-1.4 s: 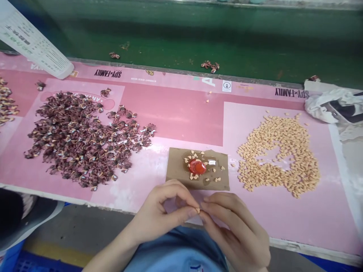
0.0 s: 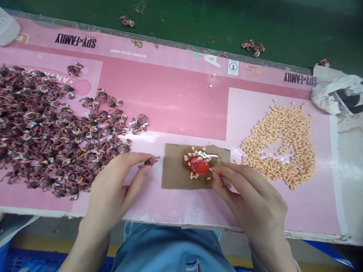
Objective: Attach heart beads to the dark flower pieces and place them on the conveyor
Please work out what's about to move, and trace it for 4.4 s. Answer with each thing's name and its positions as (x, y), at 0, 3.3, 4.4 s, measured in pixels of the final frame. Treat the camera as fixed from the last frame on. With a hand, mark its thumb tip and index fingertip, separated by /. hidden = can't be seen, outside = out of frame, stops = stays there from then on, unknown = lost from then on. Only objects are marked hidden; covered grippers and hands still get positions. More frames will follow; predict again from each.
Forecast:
dark flower piece: (150, 161) (263, 54) (263, 54)
dark flower piece: (127, 21) (193, 199) (198, 196)
left hand: (144, 166)/(151, 159) (159, 173)/(165, 174) (167, 190)/(192, 162)
right hand: (219, 169)/(213, 173) (284, 185)/(277, 188) (224, 172)/(217, 178)

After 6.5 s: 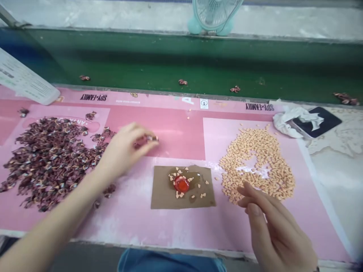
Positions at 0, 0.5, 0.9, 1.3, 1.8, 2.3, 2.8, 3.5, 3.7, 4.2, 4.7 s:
dark flower piece: (152, 139) (177, 109) (194, 90) stops
dark flower piece: (183, 82) (183, 82) (180, 82) (178, 83) (188, 204) (181, 223) (175, 206) (154, 198) (156, 205) (163, 226) (164, 214)
beige heart bead: hidden hidden hidden hidden hidden (187, 232) (186, 213) (191, 188) (192, 189) (170, 225) hidden
left hand: (156, 139)/(153, 140) (159, 81)/(156, 77) (203, 85)/(203, 82) (195, 88)/(195, 86) (196, 210)/(205, 215) (192, 232)/(187, 235) (172, 214)/(181, 215) (150, 199)/(157, 194) (150, 202)/(164, 191) (159, 232)/(164, 211) (158, 209)/(163, 210)
right hand: (247, 206)/(240, 192) (313, 219)/(280, 215) (289, 205)/(282, 202) (291, 206)/(280, 204) (227, 225)/(223, 234) (195, 221)/(188, 229) (196, 208)/(189, 214) (196, 188)/(192, 195) (198, 191)/(192, 198) (179, 216)/(171, 226) (212, 209)/(198, 200)

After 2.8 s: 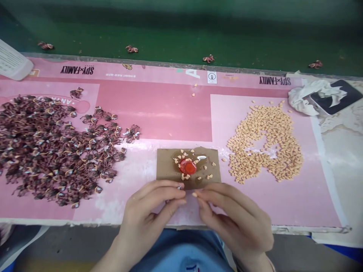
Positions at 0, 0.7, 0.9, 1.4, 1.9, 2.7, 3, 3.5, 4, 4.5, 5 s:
dark flower piece: (180, 188) (158, 182) (161, 189) (171, 209) (172, 198) (204, 86) (214, 52) stops
dark flower piece: (132, 49) (132, 49) (132, 49) (132, 49) (132, 49) (132, 49) (145, 59) (163, 72) (168, 122) (177, 204) (159, 188)
beige heart bead: (195, 195) (197, 169) (199, 170) (179, 208) hidden hidden hidden hidden hidden hidden hidden
beige heart bead: hidden hidden hidden hidden hidden hidden hidden hidden hidden (196, 201) (201, 171)
left hand: (179, 196)/(190, 197) (153, 182)/(161, 177) (155, 186)/(170, 174) (167, 216)/(172, 194) (165, 193)/(171, 193) (174, 43)/(172, 41) (207, 54)/(207, 57) (191, 74)/(191, 64) (223, 213)/(220, 223) (186, 193)/(195, 199) (163, 183)/(167, 187)
right hand: (205, 189)/(198, 196) (203, 170)/(199, 177) (205, 173)/(200, 180) (188, 198)/(180, 209) (222, 190)/(208, 181) (303, 190)/(292, 184) (296, 181)/(289, 179) (293, 178)/(284, 179) (221, 206)/(214, 219) (204, 195)/(197, 201) (204, 172)/(203, 178)

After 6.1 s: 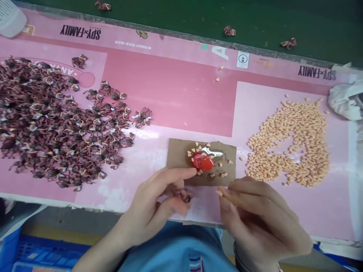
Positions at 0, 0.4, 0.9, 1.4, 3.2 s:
dark flower piece: (182, 196) (185, 230) (186, 208) (192, 208) outside
beige heart bead: (220, 193) (208, 230) (212, 208) (201, 209) hidden
left hand: (187, 208)/(197, 174) outside/(165, 216) (191, 211)/(190, 191) (202, 216)/(196, 199) (196, 25)/(192, 17)
right hand: (222, 189)/(219, 200) (216, 227)/(202, 227) (219, 202)/(212, 211) (212, 209)/(196, 211) unknown

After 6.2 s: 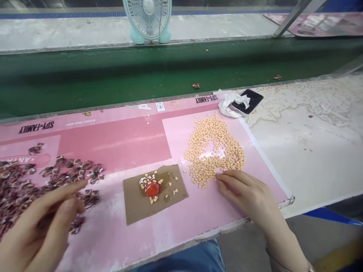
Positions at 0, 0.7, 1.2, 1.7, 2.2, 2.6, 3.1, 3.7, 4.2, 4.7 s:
dark flower piece: hidden (151, 234) (144, 228) (138, 223) (146, 226) (148, 243) (144, 241) (140, 214) (95, 105) (128, 105)
dark flower piece: hidden outside outside outside outside outside outside outside (71, 114) (99, 103)
beige heart bead: hidden (156, 232) (148, 221) (159, 191) (158, 190) (144, 227) (135, 232) hidden hidden hidden
right hand: (221, 179)/(215, 179) (166, 225)/(153, 237) (152, 214)/(150, 223) (164, 188)/(162, 193) (163, 186)/(159, 193) (153, 212)/(146, 228) (144, 219)/(136, 234) (148, 219)/(132, 215) (215, 185)/(213, 171) (238, 180)/(235, 178)

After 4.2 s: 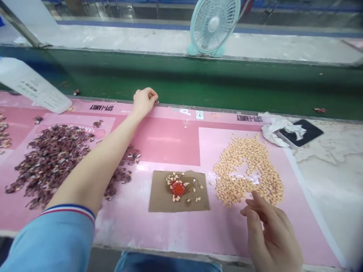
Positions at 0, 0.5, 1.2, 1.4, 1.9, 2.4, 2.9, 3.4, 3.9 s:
dark flower piece: (156, 100) (182, 107) stops
dark flower piece: (133, 103) (149, 99) (158, 159) (166, 215) (159, 211) (152, 207) (136, 202) (137, 202) (145, 214)
beige heart bead: (260, 209) (263, 209) (208, 215) (184, 217) (173, 215) (169, 212) (184, 189) (184, 193) (162, 229)
left hand: (153, 98)/(155, 99) (153, 93)/(146, 99) (175, 198)/(174, 203) (178, 215)/(182, 222) (169, 211)/(172, 220) (163, 208)/(168, 217) (130, 223)/(143, 207) (134, 213)/(140, 211) (161, 235)/(160, 222)
right hand: (247, 208)/(250, 192) (271, 213)/(267, 210) (218, 211)/(211, 217) (190, 211)/(183, 217) (179, 211)/(172, 214) (177, 207)/(171, 213) (189, 189)/(184, 194) (190, 193)/(185, 200) (169, 225)/(162, 233)

